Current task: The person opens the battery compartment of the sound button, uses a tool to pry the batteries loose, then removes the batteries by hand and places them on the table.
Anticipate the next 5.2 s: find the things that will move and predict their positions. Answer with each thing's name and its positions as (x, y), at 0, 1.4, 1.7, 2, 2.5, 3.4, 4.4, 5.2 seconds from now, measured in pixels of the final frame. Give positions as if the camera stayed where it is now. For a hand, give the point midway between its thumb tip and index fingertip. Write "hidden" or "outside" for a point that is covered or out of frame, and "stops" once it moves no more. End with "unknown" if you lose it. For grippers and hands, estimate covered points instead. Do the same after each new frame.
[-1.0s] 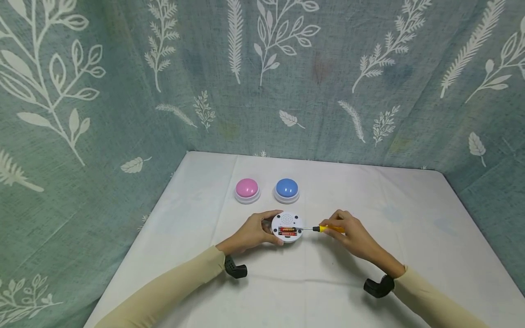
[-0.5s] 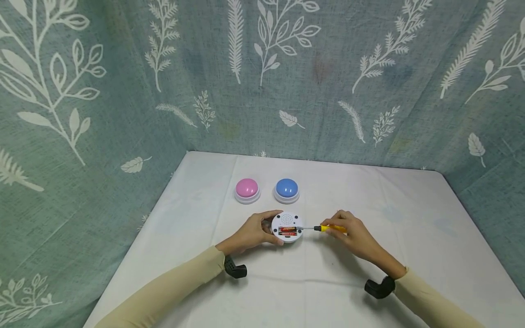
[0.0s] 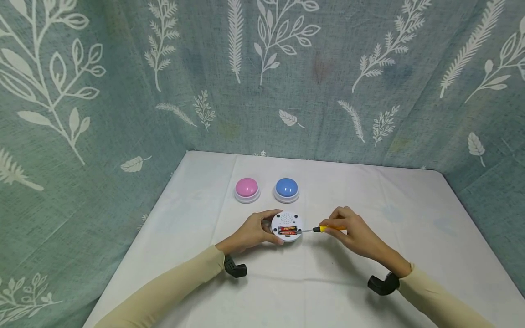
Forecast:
right hand: (313, 229) (301, 230) (302, 229) (308, 228) (311, 230) (308, 230) (313, 231) (304, 229)

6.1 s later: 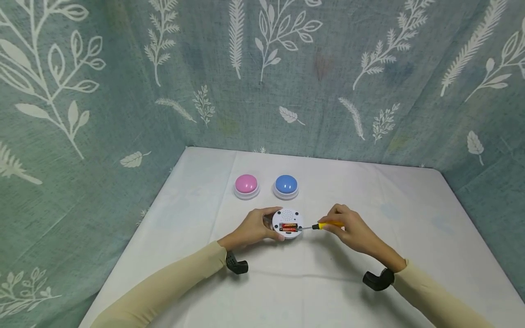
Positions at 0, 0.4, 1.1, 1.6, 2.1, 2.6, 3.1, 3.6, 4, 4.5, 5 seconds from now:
yellow-handled screwdriver: (320, 226) (321, 228) (322, 228) (338, 223) (360, 220) (383, 222) (396, 227) (398, 235) (398, 237) stops
right hand: (311, 226) (311, 227) (314, 228) (329, 225) (349, 223) (374, 225) (387, 229) (388, 237) (387, 240) (385, 232) (348, 221)

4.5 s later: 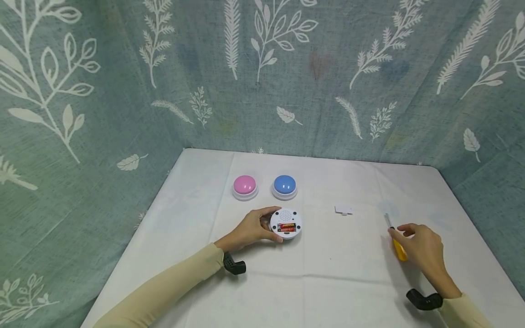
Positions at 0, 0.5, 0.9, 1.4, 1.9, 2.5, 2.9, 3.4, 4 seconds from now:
red battery: (287, 225) (287, 225) (287, 225) (287, 225) (287, 225) (287, 227) (289, 227) (297, 225) (313, 215)
right hand: (383, 231) (346, 220) (316, 223) (295, 223) (287, 224) (284, 228) (286, 226) (292, 226) (308, 218)

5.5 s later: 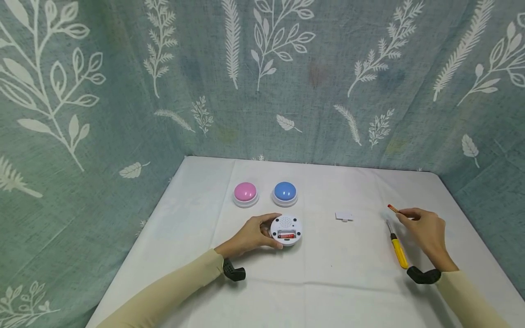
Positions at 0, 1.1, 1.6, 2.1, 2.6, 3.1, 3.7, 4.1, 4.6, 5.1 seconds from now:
red battery: (393, 210) (413, 216) stops
right hand: (387, 213) (407, 222) (406, 224) (391, 215) (361, 212) (337, 216) (310, 224) (295, 231) (285, 236) (280, 237)

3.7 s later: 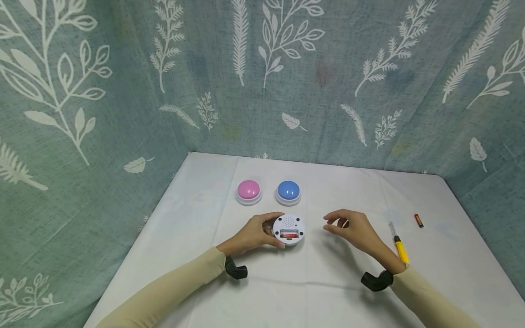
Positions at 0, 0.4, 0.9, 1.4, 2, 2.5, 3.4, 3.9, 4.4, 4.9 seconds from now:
red battery: (290, 236) (290, 236) (290, 236) (289, 237) (297, 234) (311, 224) (350, 216) (373, 211) (395, 210) (408, 214)
right hand: (314, 224) (298, 231) (288, 236) (284, 237) (290, 235) (304, 226) (344, 219) (367, 214) (388, 213) (401, 218)

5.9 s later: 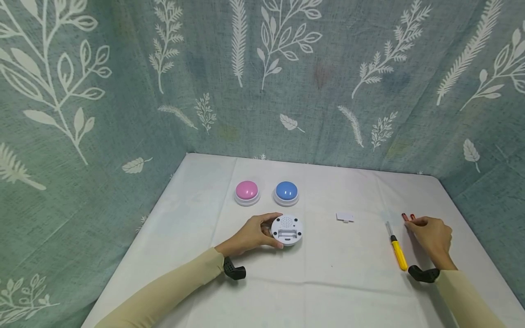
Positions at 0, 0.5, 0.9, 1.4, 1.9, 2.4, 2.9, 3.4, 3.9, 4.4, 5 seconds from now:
round white sound button: (286, 230) (287, 230) (288, 230) (291, 228) (299, 227) (311, 220) (333, 203) (344, 194) (347, 192) stops
left hand: (273, 230) (273, 229) (273, 229) (278, 228) (285, 225) (297, 218) (318, 202) (328, 192) (330, 190) (331, 190) (320, 189)
right hand: (399, 224) (387, 218) (360, 215) (319, 228) (302, 231) (311, 221) (332, 205) (341, 195) (344, 193) (346, 193) (351, 191)

